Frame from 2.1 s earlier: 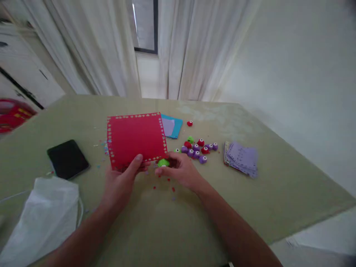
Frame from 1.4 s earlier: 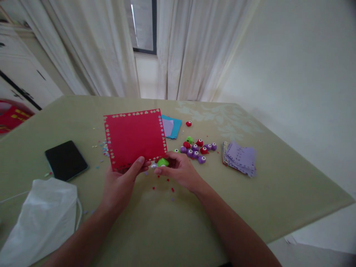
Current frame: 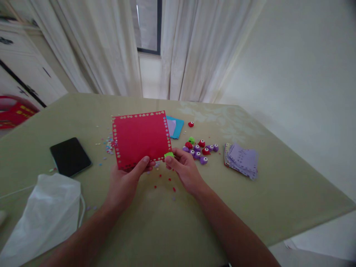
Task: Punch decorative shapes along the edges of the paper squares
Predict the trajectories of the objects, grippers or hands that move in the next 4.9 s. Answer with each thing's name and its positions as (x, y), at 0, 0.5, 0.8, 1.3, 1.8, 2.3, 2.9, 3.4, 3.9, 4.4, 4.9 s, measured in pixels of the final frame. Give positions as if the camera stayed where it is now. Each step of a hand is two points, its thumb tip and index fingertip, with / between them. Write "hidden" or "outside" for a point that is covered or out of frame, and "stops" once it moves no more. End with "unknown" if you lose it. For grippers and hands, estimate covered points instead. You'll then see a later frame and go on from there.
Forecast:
red paper square with punched border: (142, 139) (142, 139) (143, 139) (142, 139) (142, 138) (142, 140) (142, 140) (144, 141) (152, 142) (149, 150) (150, 143)
green craft punch: (169, 156) (169, 156) (170, 157) (170, 156) (170, 156) (170, 156) (169, 158) (180, 151) (182, 150) (185, 146) (173, 156)
left hand: (150, 156)/(147, 155) (151, 156)/(147, 155) (151, 157)/(148, 156) (151, 156)/(148, 155) (151, 156)/(148, 155) (152, 156)/(148, 155) (151, 156)/(147, 156) (152, 157)/(147, 155) (150, 156)/(146, 153) (145, 152)/(141, 149) (155, 160)/(151, 159)
right hand: (164, 157)/(162, 154) (163, 158)/(163, 155) (162, 158)/(162, 156) (164, 156)/(163, 157) (164, 156)/(164, 156) (164, 157)/(164, 157) (161, 160)/(163, 159) (187, 147)/(176, 148) (185, 146)/(176, 146) (187, 142)/(180, 143) (166, 159)/(164, 155)

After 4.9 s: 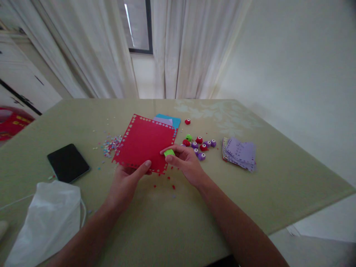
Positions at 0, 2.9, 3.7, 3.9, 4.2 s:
red paper square with punched border: (146, 143) (133, 148) (135, 150) stops
green craft punch: (169, 154) (159, 163) (161, 159) stops
right hand: (162, 158)/(161, 154) (151, 173)/(157, 169) (154, 163)/(153, 160) stops

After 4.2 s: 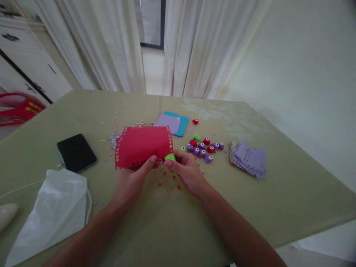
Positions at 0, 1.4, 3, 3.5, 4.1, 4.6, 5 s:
red paper square with punched border: (144, 146) (145, 148) (163, 143) (165, 153) (161, 145) (136, 130) (116, 124)
green craft punch: (170, 158) (168, 159) (193, 149) (195, 146) (197, 143) stops
right hand: (162, 162)/(160, 158) (161, 163)/(159, 160) (191, 144)/(180, 146) (184, 143)/(178, 147) (192, 138)/(185, 138) (191, 143)/(191, 137) (198, 145)/(192, 137)

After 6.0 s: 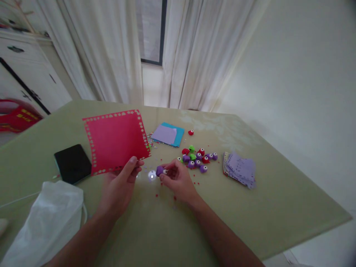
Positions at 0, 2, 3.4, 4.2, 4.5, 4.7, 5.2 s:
red paper square with punched border: (117, 141) hidden (132, 151) (131, 154) (133, 154) stops

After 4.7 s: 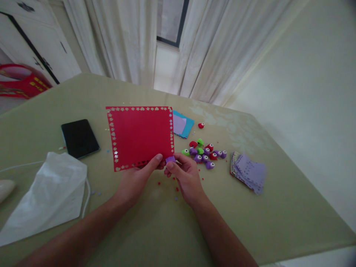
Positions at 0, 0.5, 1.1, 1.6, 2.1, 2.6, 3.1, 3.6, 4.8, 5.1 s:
red paper square with punched border: (142, 136) (143, 139) (143, 140) (139, 138) (138, 138) (138, 138) (141, 140) (155, 145) (151, 131) (146, 124)
purple craft punch: (170, 161) (171, 160) (172, 159) (171, 160) (185, 154) (184, 155) (183, 156) (192, 150) (201, 148) (190, 148)
right hand: (166, 161)/(165, 160) (167, 160)/(166, 160) (167, 158)/(167, 162) (170, 160)/(167, 159) (189, 148)/(179, 147) (188, 148)/(178, 149) (186, 148)/(176, 150) (196, 148)/(189, 146) (201, 144)/(196, 142) (186, 148)/(187, 144)

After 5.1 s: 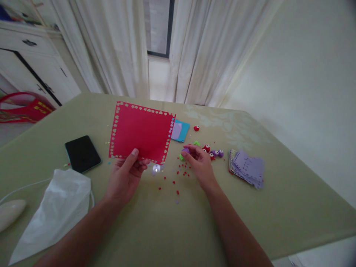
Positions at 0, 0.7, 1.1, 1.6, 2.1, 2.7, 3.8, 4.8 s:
red paper square with punched border: (142, 133) (114, 126) (107, 128) (135, 131) (147, 150) (142, 142) hidden (143, 149)
purple craft punch: (186, 151) (180, 161) hidden hidden hidden (180, 157) stops
green craft punch: hidden (152, 141) (152, 141) (164, 154) (173, 165) (172, 167) (168, 173) (170, 169)
left hand: (142, 148)/(137, 153) (116, 137)/(114, 147) (125, 141)/(117, 145) (146, 152)/(143, 150) (153, 155)/(149, 161) (152, 154)/(147, 162) unknown
right hand: (182, 151)/(183, 147) (180, 163)/(172, 156) (156, 155)/(153, 145) (162, 158)/(159, 147) (168, 167)/(168, 158) (163, 171)/(166, 165) (156, 182)/(163, 178) (160, 172)/(165, 169)

